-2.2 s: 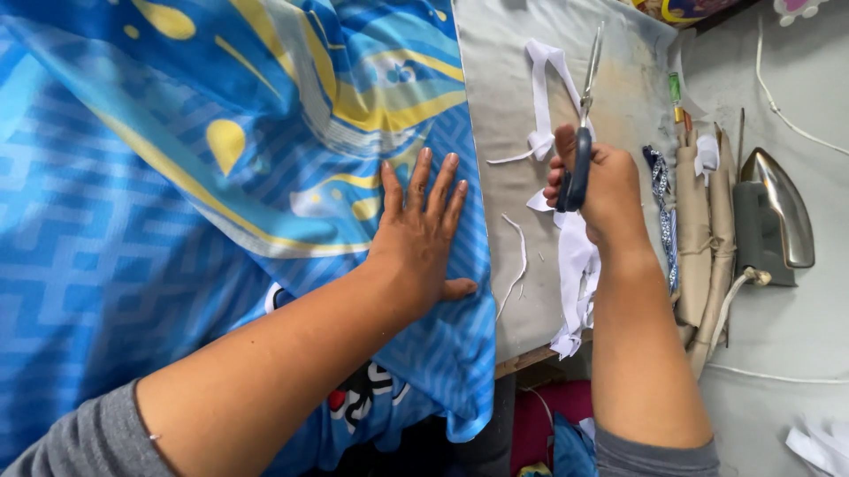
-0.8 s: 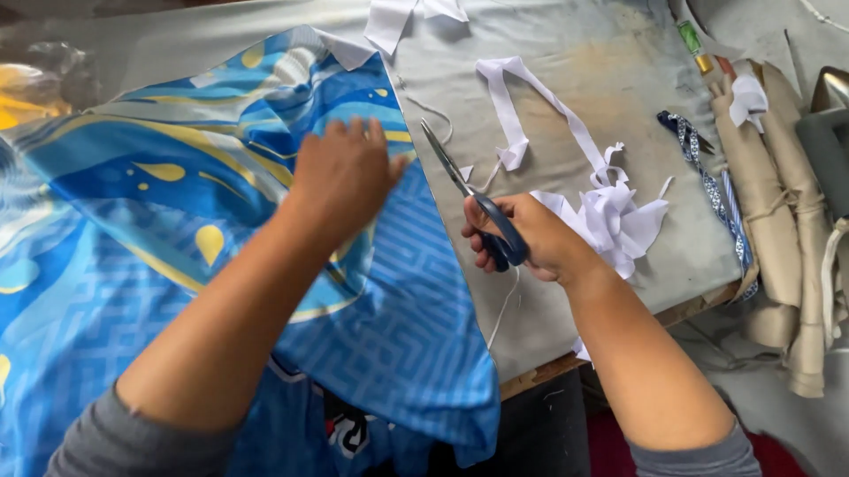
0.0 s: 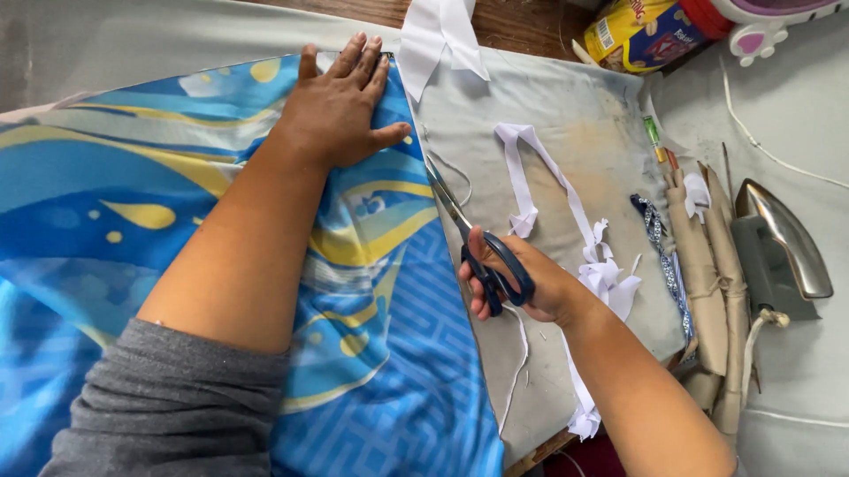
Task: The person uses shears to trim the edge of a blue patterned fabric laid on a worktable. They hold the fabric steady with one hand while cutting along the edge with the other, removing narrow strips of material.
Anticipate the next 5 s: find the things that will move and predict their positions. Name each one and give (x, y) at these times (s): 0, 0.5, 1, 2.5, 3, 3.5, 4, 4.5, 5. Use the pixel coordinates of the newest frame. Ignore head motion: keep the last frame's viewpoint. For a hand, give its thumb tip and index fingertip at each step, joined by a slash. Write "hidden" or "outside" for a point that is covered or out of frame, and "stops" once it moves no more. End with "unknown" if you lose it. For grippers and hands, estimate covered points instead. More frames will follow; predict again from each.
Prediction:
shears with dark blue handles: (467, 232) (453, 228) (441, 230) (435, 236) (433, 240) (444, 235) (461, 232) (463, 232) (454, 231)
left hand: (409, 128)/(389, 57) (413, 140)/(390, 56) (415, 139)/(389, 56) (417, 157)/(384, 55) (415, 158)/(384, 55) (416, 158)/(383, 55) (421, 161)/(396, 66) (423, 171)/(393, 65) (423, 171)/(393, 65)
right hand: (466, 235)/(463, 277) (452, 224)/(453, 275) (444, 217)/(436, 271) (432, 270)/(457, 281) (415, 265)/(452, 297) (436, 248)/(442, 279) (462, 242)/(465, 269) (465, 242)/(469, 270) (456, 236)/(460, 274)

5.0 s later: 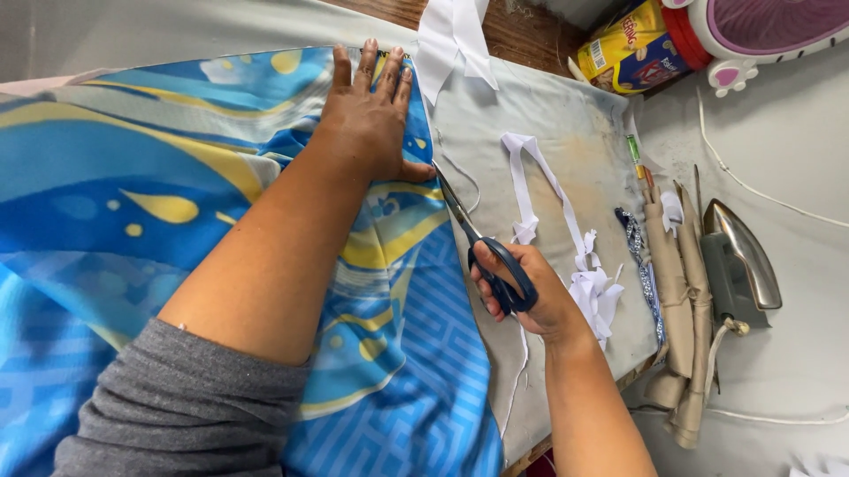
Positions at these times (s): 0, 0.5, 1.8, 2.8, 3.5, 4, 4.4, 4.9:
shears with dark blue handles: (474, 237) (469, 237) (464, 233) (463, 227) (460, 223) (459, 219) (493, 233) (472, 341)
blue and yellow patterned fabric: (245, 269) (247, 270) (248, 270) (248, 268) (249, 268) (248, 269) (240, 272) (239, 346)
left hand: (436, 175)/(412, 66) (435, 181)/(411, 65) (437, 157)/(407, 65) (435, 161)/(408, 66) (436, 162)/(408, 65) (436, 162)/(407, 66) (406, 107)/(385, 75) (412, 164)/(401, 149)
right hand: (477, 242)/(476, 279) (474, 242)/(469, 282) (475, 237)/(464, 280) (473, 229)/(462, 272) (470, 222)/(457, 266) (463, 218)/(455, 260) (477, 268)/(478, 269) (475, 390)/(482, 372)

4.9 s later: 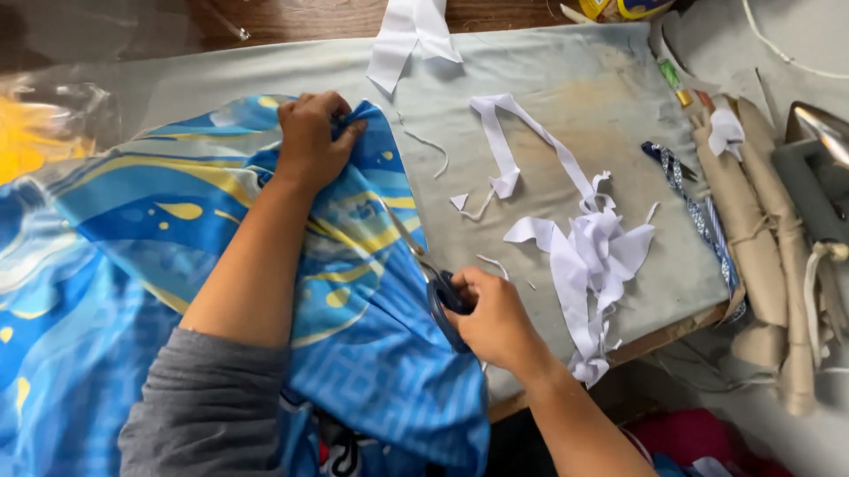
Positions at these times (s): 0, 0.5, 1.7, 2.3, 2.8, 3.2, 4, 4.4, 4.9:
shears with dark blue handles: (428, 270) (503, 449) (460, 404) (454, 401) (455, 391) (454, 384) (445, 372) (444, 366) (440, 362)
blue and yellow patterned fabric: (245, 291) (225, 382) (237, 350) (241, 350) (243, 351) stops
left hand: (362, 128)/(348, 117) (398, 277)/(408, 247) (433, 329)/(413, 255) (435, 332)/(412, 253) stops
right hand: (434, 312)/(444, 298) outside (453, 419)/(458, 457) (454, 411)/(455, 462) (452, 401)/(474, 436) (451, 394)/(477, 429) (446, 375)/(472, 415) (445, 369)/(472, 407) (442, 363)/(471, 404)

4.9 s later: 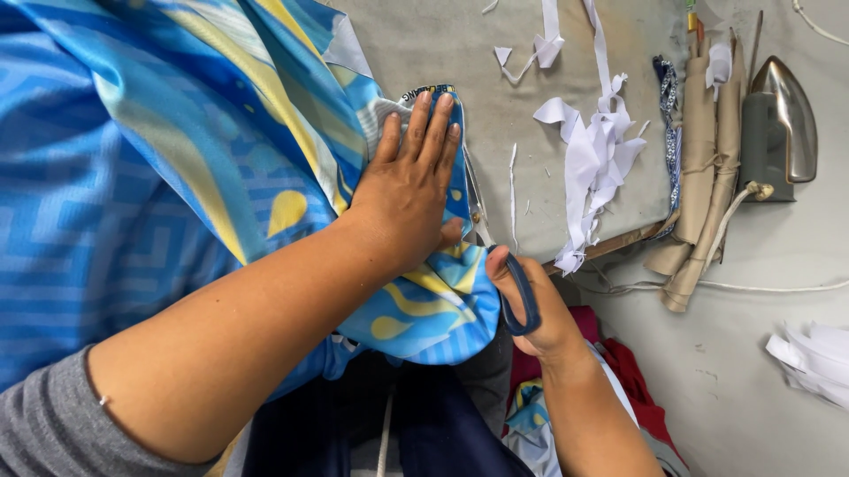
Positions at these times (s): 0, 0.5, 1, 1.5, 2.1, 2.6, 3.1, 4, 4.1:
shears with dark blue handles: (488, 244) (489, 237) (487, 226) (487, 221) (487, 208) (486, 200) (515, 219) (482, 191) (482, 191)
right hand: (497, 244)/(512, 288) (497, 236)/(516, 281) (497, 225)/(496, 274) (498, 222)/(506, 273) (494, 212)/(498, 256) (496, 200)/(485, 253) (535, 232)/(500, 287) (494, 192)/(475, 241) (495, 191)/(473, 242)

